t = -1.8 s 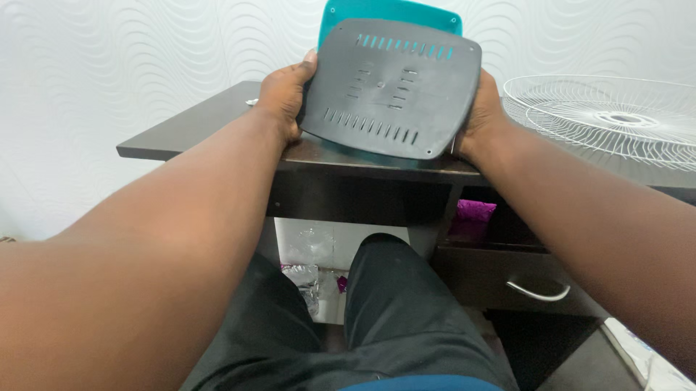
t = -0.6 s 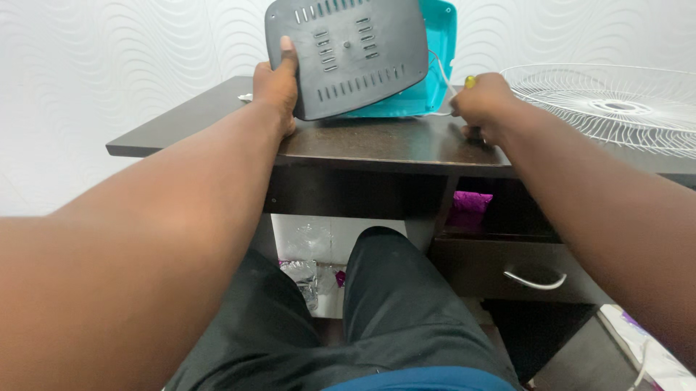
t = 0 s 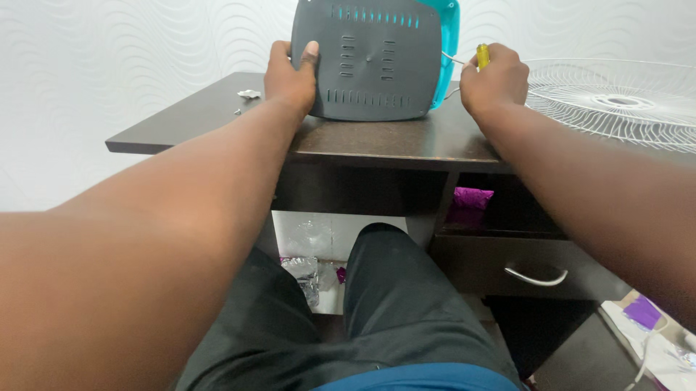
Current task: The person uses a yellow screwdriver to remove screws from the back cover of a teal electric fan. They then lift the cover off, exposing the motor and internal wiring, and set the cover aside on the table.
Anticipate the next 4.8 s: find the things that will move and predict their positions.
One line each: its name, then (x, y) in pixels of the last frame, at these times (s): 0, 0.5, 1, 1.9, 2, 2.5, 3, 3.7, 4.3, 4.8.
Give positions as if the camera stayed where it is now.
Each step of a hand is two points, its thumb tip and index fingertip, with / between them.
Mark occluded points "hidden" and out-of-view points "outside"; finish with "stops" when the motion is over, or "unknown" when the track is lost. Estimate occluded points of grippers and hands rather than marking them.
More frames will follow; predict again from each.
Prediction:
gray vented base cover: (368, 58) (372, 56) (380, 57) (379, 52) (378, 53) (373, 52) (371, 50) (381, 52) stops
yellow screwdriver: (483, 56) (469, 65) (461, 67) (460, 66) (458, 67) (451, 70) (452, 69) (467, 67) (459, 74) (458, 72)
teal fan body: (447, 49) (447, 49) (377, 52) (375, 51) (374, 52) (370, 51) (369, 50) (378, 54) (375, 53) (374, 49)
white power cord: (456, 60) (454, 65) hidden hidden hidden hidden hidden (440, 84) stops
left hand: (313, 48)/(296, 54) (323, 51)/(300, 51) (312, 64)/(298, 53) (316, 65)/(301, 42) (314, 65)/(300, 43) (313, 65)/(296, 46) (319, 67)/(291, 59) (325, 67)/(309, 56) (325, 65)/(307, 69) (274, 89)/(272, 88)
right hand: (470, 66)/(476, 67) (457, 74)/(457, 79) (442, 70)/(450, 84) (442, 65)/(446, 62) (438, 66)/(439, 67) (432, 72)/(429, 63) (432, 69)/(433, 39) (445, 66)/(444, 72) (430, 80)/(444, 74) (430, 79)/(443, 78)

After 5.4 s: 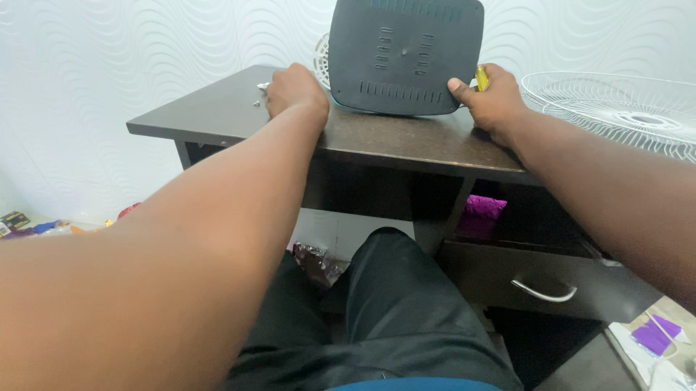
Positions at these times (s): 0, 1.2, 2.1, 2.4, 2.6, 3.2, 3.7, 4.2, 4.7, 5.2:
yellow screwdriver: (482, 78) (474, 81) (476, 80) (474, 80) (474, 81) (474, 81) (479, 81) (485, 80) (521, 62) (484, 106)
small silver screw: hidden (438, 104) (440, 102) (438, 102) (440, 103) (447, 106) (453, 108) stops
left hand: (299, 85)/(301, 85) (434, 111)/(434, 96) (441, 111)/(434, 98) (440, 110)/(433, 97) (441, 111)/(434, 94) (442, 113)/(424, 98) (369, 59)/(332, 42) (373, 74)/(333, 60) stops
right hand: (450, 83)/(464, 84) (442, 91)/(457, 93) (443, 91)/(457, 90) (442, 89)/(453, 88) (442, 91)/(454, 88) (442, 91)/(453, 90) (451, 86)/(460, 86) (456, 87)/(467, 86) (503, 59)/(495, 75) (482, 96)/(485, 99)

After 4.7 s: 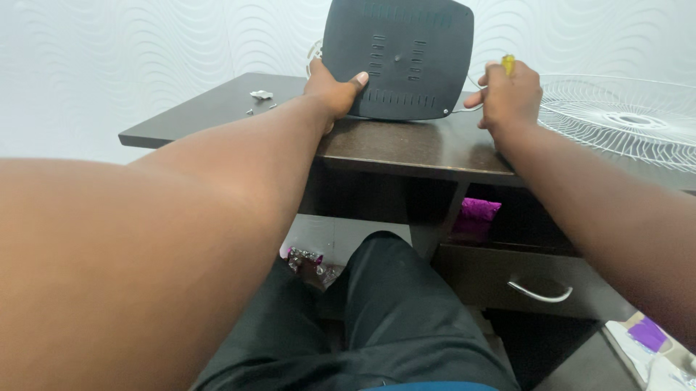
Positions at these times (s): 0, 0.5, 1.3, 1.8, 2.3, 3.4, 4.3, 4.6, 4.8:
yellow screwdriver: (508, 66) (473, 109) (477, 110) (477, 110) (478, 109) (482, 114) (477, 116) stops
left hand: (364, 79)/(320, 61) (365, 80)/(323, 64) (364, 78)/(324, 66) (365, 78)/(325, 69) (366, 79)/(328, 70) stops
right hand: (490, 63)/(483, 79) (470, 99)/(473, 102) (470, 114)/(477, 109) (471, 113)/(477, 110) (473, 111)/(481, 111) (471, 110)/(483, 114) (468, 111)/(484, 118) (463, 123)/(482, 115) (466, 113)/(480, 123)

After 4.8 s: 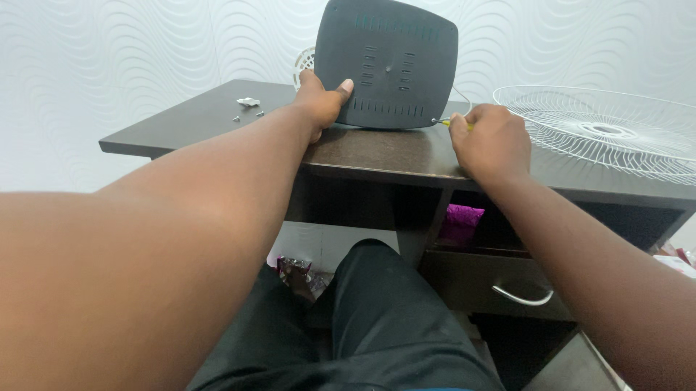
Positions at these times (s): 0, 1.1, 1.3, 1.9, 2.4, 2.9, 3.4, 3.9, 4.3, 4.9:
right hand: (453, 120)/(466, 129) (451, 137)/(455, 74) (452, 133)/(460, 54) (450, 129)/(461, 120) (452, 123)/(467, 121) (453, 118)/(471, 116) (454, 125)/(466, 135) (457, 131)/(472, 123) (456, 127)/(469, 149) (461, 122)/(469, 144)

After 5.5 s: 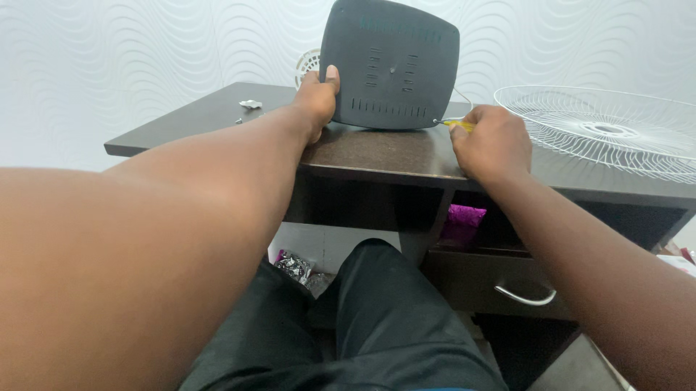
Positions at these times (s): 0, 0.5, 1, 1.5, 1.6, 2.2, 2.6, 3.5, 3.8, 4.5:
yellow screwdriver: (462, 125) (453, 122) (463, 125) (453, 126) (453, 124) (454, 127) (450, 130) (444, 120) (454, 88) (454, 85)
small silver screw: hidden hidden hidden hidden hidden hidden (283, 113) hidden hidden (316, 96)
left hand: (334, 68)/(327, 78) (335, 67)/(331, 76) (334, 68)/(332, 80) (332, 68)/(333, 81) (333, 67)/(335, 81) (330, 67)/(309, 79) (249, 97)/(239, 93) (290, 104)/(285, 101) (293, 84)/(287, 90) (316, 91)/(314, 99)
right hand: (455, 128)/(466, 128) (457, 124)/(471, 139) (456, 128)/(467, 118) (458, 122)/(468, 135) (455, 122)/(467, 133) (440, 128)/(459, 133) (438, 133)/(458, 136) (440, 124)/(454, 128) (457, 91)/(455, 120) (424, 89)/(443, 102)

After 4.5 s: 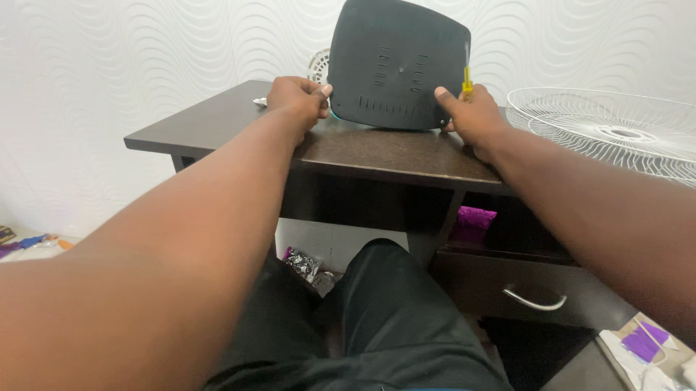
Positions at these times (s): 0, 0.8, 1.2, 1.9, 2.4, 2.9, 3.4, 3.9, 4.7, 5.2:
yellow screwdriver: (468, 85) (465, 81) (451, 25) (427, 32) (420, 74) (453, 82) (451, 88) stops
small silver screw: (327, 96) (326, 97) hidden hidden hidden hidden (325, 91) (341, 105) hidden hidden
left hand: (328, 90)/(326, 99) (327, 90)/(325, 98) (326, 85)/(326, 93) (331, 92)/(330, 93) (335, 93)/(329, 89) (334, 96)/(331, 94) (328, 87)/(327, 90) (346, 109)/(335, 102) (350, 115)/(335, 112) (350, 110)/(330, 111)
right hand: (437, 89)/(455, 102) (443, 94)/(463, 106) (440, 36)/(447, 10) (419, 37)/(420, 5) (410, 78)/(414, 32) (437, 88)/(452, 101) (421, 105)/(444, 116) stops

